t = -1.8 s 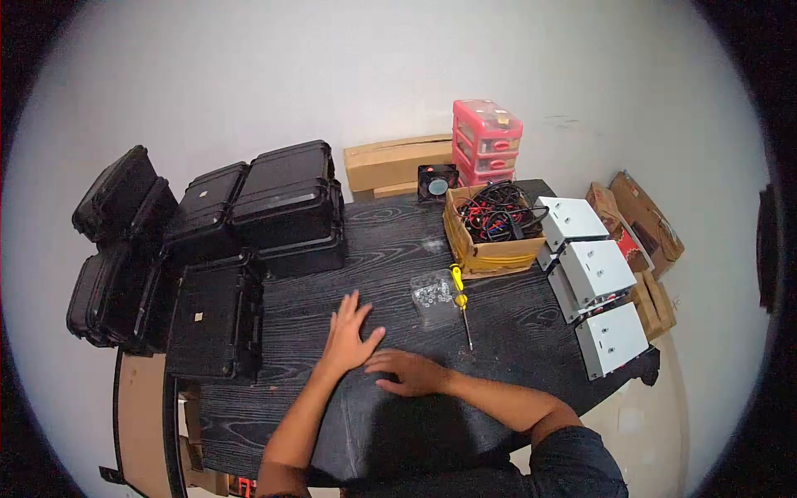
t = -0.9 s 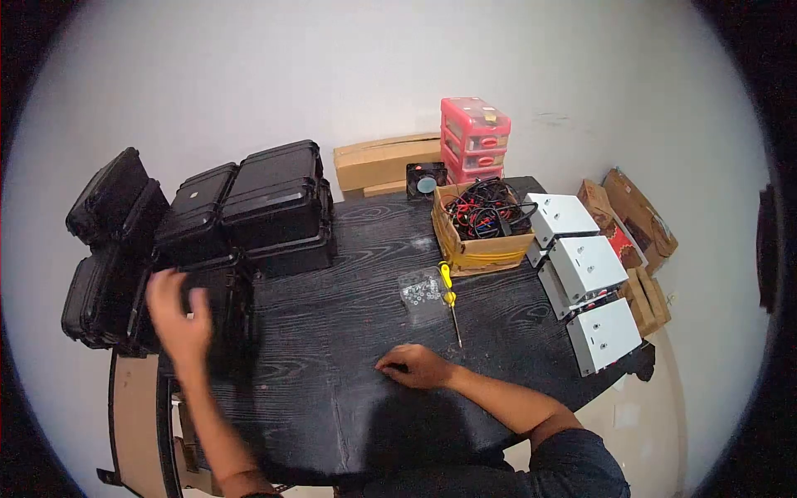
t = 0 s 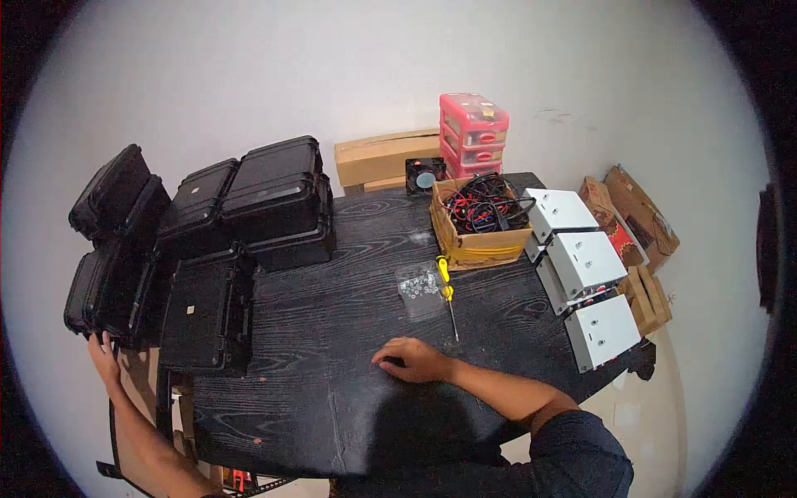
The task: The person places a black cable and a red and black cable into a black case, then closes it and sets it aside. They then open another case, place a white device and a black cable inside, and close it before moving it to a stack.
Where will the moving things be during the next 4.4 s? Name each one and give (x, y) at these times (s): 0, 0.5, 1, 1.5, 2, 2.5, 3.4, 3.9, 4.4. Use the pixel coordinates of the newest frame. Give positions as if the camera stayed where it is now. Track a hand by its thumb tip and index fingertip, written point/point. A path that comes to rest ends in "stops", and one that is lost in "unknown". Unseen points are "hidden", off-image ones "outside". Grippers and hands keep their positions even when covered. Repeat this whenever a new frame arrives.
black hard case: (101, 289) (100, 298) (96, 307) (257, 289) (310, 289) (295, 302) (302, 325) stops
left hand: (101, 331)/(95, 331) (97, 345)/(86, 333) (96, 372)/(83, 362) (264, 364)/(237, 360) (310, 354)/(294, 345) (301, 360)/(295, 359) (328, 387)/(313, 387) (291, 406)/(263, 365) (266, 383)/(256, 359)

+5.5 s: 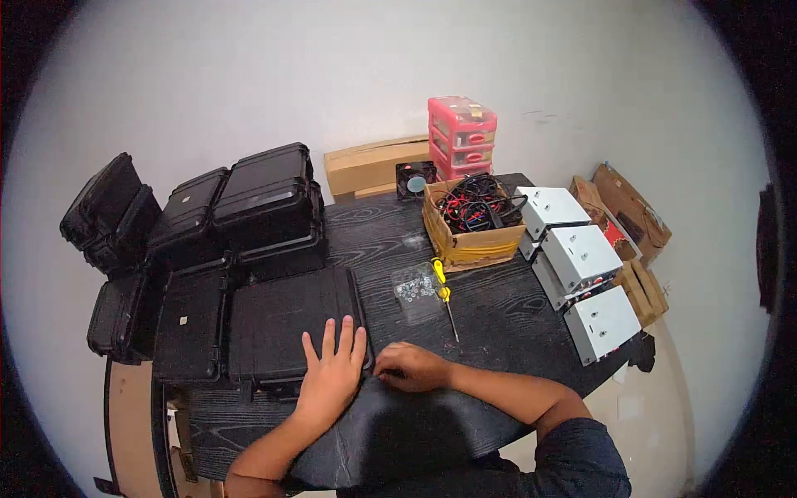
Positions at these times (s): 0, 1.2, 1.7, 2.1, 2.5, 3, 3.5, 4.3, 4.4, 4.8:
black hard case: (295, 326) (291, 308) (297, 292) stops
black egg-crate foam sheet: hidden (304, 325) (304, 325) (304, 325) (306, 317) (273, 260) (273, 240) (275, 226) stops
left hand: (354, 363)/(359, 330) (301, 211)/(282, 204) (283, 187)/(278, 172) (271, 345)/(263, 291) (298, 372)/(300, 309) (248, 278)/(246, 277) (278, 304)/(271, 271) (282, 313)/(269, 276) (284, 321)/(269, 278) (286, 323)/(268, 277)
right hand: (385, 378)/(380, 374) (386, 378)/(381, 374) (385, 379)/(381, 375) (384, 380)/(376, 373) (388, 382)/(377, 372) (388, 381)/(377, 373) (388, 381)/(376, 374) (388, 382)/(375, 374) (389, 382)/(378, 373) (521, 317)/(520, 308)

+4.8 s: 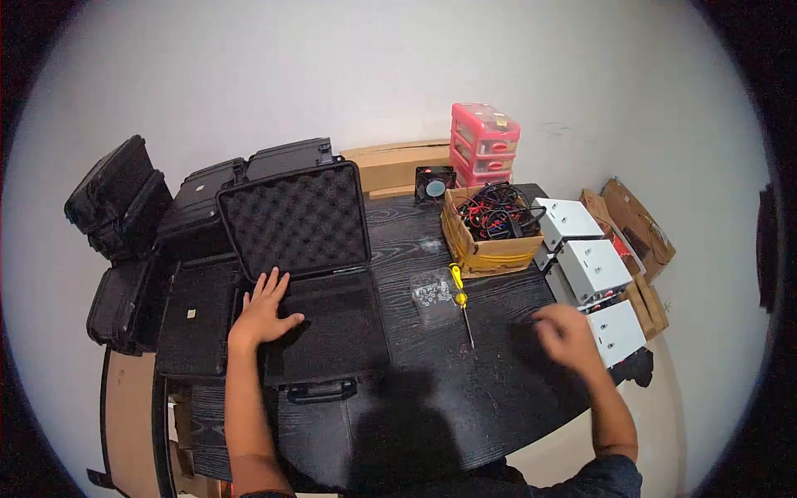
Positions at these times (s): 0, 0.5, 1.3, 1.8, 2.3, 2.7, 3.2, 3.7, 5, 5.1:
white device with purple panel: (616, 335) (607, 337) (600, 344) (600, 344) (600, 344) (600, 344) (595, 349) (562, 364) (491, 370) (471, 358)
yellow-handled screwdriver: (461, 300) (461, 300) (461, 300) (462, 297) (458, 289) (445, 286) stops
right hand: (541, 326)/(539, 317) (626, 313)/(633, 310) (521, 319)/(526, 297) (469, 313)/(452, 281) (464, 304)/(451, 269) (566, 379)/(553, 326) (602, 384)/(564, 334) (566, 400)/(529, 353) (530, 401)/(478, 354) (512, 395)/(458, 338)

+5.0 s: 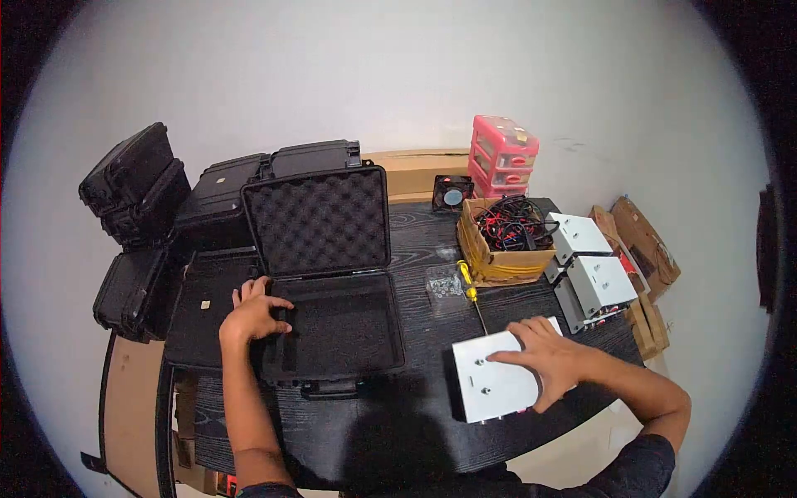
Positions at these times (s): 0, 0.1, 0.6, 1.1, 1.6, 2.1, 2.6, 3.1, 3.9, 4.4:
white device with purple panel: (508, 371) (494, 358) (340, 333) (337, 322) (336, 330) stops
red and black cable: hidden hidden hidden hidden hidden hidden hidden (499, 219) (485, 210) (490, 207)
left hand: (290, 333)/(291, 308) (289, 334)/(290, 309) (282, 321)/(278, 299) (280, 324)/(283, 303) (279, 327)/(281, 305) (293, 338)/(288, 308) (304, 338)/(298, 319) (396, 357)/(395, 326) (416, 374)/(417, 345) (415, 374)/(416, 347)
right hand: (537, 405)/(492, 358) (522, 398)/(476, 342) (374, 365)/(313, 298) (351, 343)/(315, 292) (349, 364)/(313, 313) (340, 363)/(319, 318) (394, 282)/(394, 264) (494, 217)/(498, 213) (490, 200)/(481, 194) (497, 192)/(491, 184)

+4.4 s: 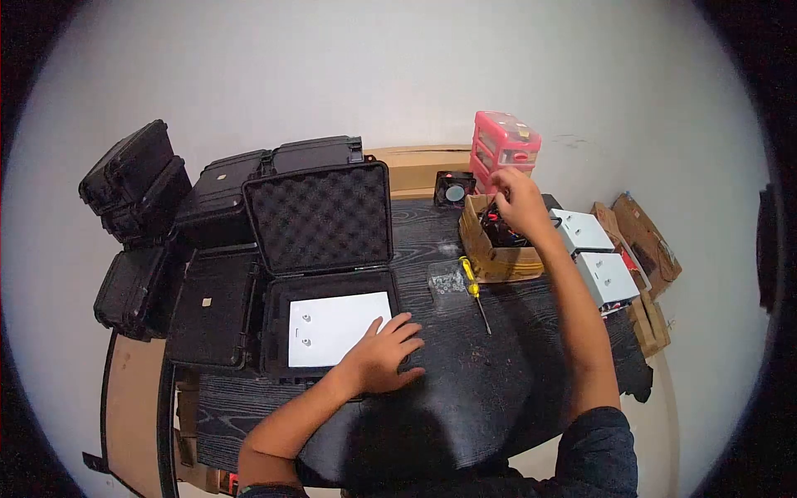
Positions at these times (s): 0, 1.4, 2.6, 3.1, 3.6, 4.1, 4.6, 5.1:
red and black cable: (493, 203) (492, 188) (465, 285) (490, 305) (464, 328) (467, 322) (462, 323) (461, 324)
left hand: (418, 371)/(419, 343) (418, 372)/(421, 341) (415, 339)/(417, 348) (422, 352)/(429, 349) (412, 336)/(425, 347) (422, 343)/(428, 352) (426, 348)/(431, 353) (425, 349)/(432, 354)
right hand: (499, 188)/(494, 180) (491, 166)/(485, 161) (524, 180)/(524, 180) (528, 164)/(524, 181) (499, 289)/(491, 288) (507, 241)/(508, 222) (532, 221)/(536, 208) (521, 223)/(529, 200)

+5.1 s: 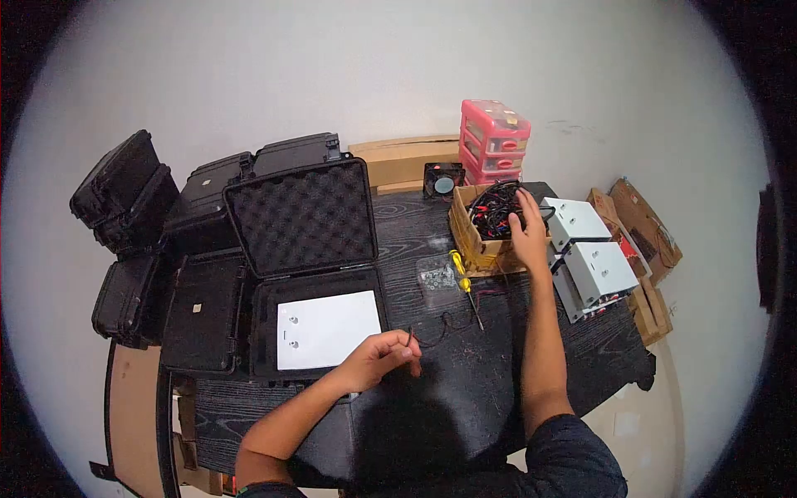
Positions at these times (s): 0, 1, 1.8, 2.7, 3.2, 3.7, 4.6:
red and black cable: (446, 324) (437, 346) (389, 313) (403, 342) (400, 324) (381, 301) (403, 320)
left hand: (409, 350)/(417, 355) (411, 321)/(426, 323) (378, 296)/(390, 280) (400, 315)/(422, 325) (391, 310)/(421, 312) (372, 286)/(385, 263) (399, 315)/(409, 331)
right hand: (511, 214)/(519, 190) (424, 314)/(403, 299) (399, 328)/(397, 321) (410, 336)/(411, 321) (406, 295)/(394, 287) (397, 326)/(397, 320) (410, 336)/(412, 326)

